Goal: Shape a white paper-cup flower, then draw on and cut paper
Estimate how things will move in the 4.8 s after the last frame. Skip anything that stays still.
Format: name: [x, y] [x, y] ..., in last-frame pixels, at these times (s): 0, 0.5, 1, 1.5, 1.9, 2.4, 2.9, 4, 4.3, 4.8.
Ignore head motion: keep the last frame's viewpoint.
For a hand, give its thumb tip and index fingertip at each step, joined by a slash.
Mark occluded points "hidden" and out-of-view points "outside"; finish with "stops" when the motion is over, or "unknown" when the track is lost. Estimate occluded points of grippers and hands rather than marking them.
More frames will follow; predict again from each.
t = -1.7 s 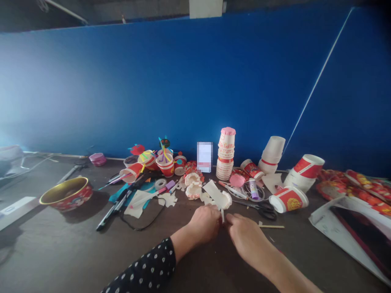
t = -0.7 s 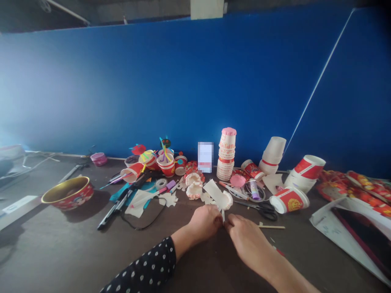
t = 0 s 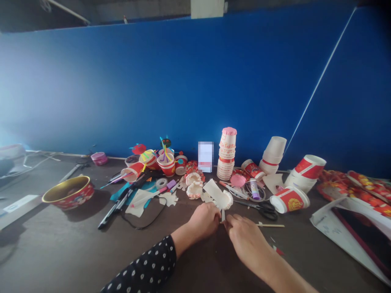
right hand: [231, 224]/[226, 228] [230, 225]/[225, 226] [230, 224]/[225, 225] [232, 227]/[225, 227] [232, 227]/[225, 225] [231, 224]/[226, 224] [231, 227]/[224, 223] [232, 225]/[225, 222] [240, 226]/[228, 222] [233, 226]/[225, 225]

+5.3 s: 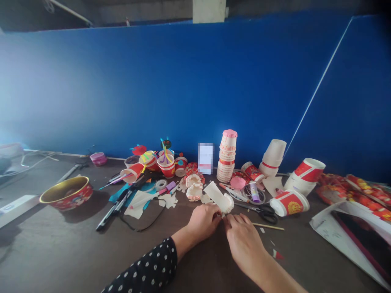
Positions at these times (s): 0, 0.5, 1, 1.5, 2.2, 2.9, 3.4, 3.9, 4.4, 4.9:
left hand: [219, 217]/[221, 218] [220, 216]/[222, 220] [220, 213]/[220, 219] [219, 216]/[221, 218] [221, 214]/[221, 218] [221, 213]/[221, 217] [220, 214]/[221, 217] [221, 212]/[222, 216] [221, 213]/[221, 217] [225, 212]/[224, 216]
right hand: [232, 228]/[224, 226] [232, 226]/[224, 221] [231, 228]/[223, 218] [233, 226]/[222, 217] [237, 224]/[224, 216] [240, 223]/[230, 222] [241, 223]/[229, 219] [240, 220]/[229, 218] [236, 214]/[230, 216] [235, 211]/[230, 216]

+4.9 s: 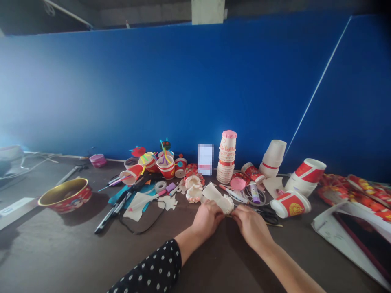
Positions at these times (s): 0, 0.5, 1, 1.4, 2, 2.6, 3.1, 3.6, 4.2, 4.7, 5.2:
left hand: [225, 214]/[225, 218] [224, 215]/[224, 219] [223, 215]/[223, 219] [222, 215]/[223, 218] [222, 214]/[223, 218] [221, 215]/[223, 218] [221, 214]/[223, 218] [216, 216]/[222, 215] [224, 230]/[222, 232] [227, 230]/[223, 224] [226, 226]/[224, 229]
right hand: [235, 213]/[230, 218] [234, 213]/[230, 217] [246, 216]/[242, 222] [231, 212]/[223, 210] [228, 213]/[225, 217] [228, 213]/[224, 218] [230, 211]/[225, 213] [252, 211]/[248, 214] [245, 220]/[244, 227] [238, 223]/[235, 228] [236, 226]/[231, 230]

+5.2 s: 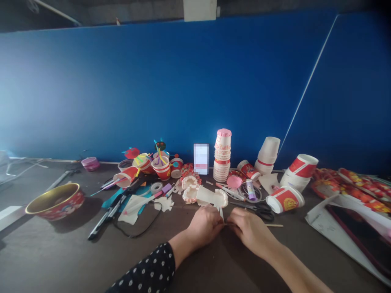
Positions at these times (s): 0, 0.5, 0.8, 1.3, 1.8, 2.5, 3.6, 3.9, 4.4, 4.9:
thin wooden stick: [253, 225] [260, 227] [261, 226] [260, 226] [260, 226] [260, 226] [257, 224] [257, 224] [253, 223] [253, 221]
left hand: [223, 224]/[221, 227] [220, 224]/[222, 227] [220, 223]/[222, 227] [220, 224]/[222, 226] [221, 226]/[222, 229] [220, 224]/[220, 227] [217, 222]/[220, 223] [220, 221]/[221, 225] [220, 221]/[220, 226] [213, 220]/[218, 222]

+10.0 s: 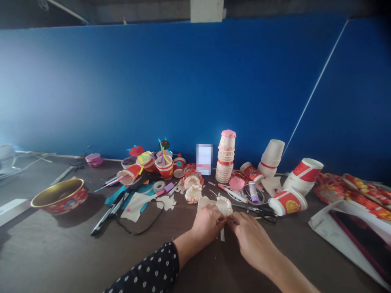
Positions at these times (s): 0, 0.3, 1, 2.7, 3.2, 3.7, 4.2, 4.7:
right hand: [237, 226]/[226, 225] [239, 226]/[227, 225] [238, 225]/[227, 223] [238, 215]/[234, 222] [235, 214]/[229, 217] [230, 215]/[227, 220] [230, 214]/[227, 220] [243, 213]/[238, 216]

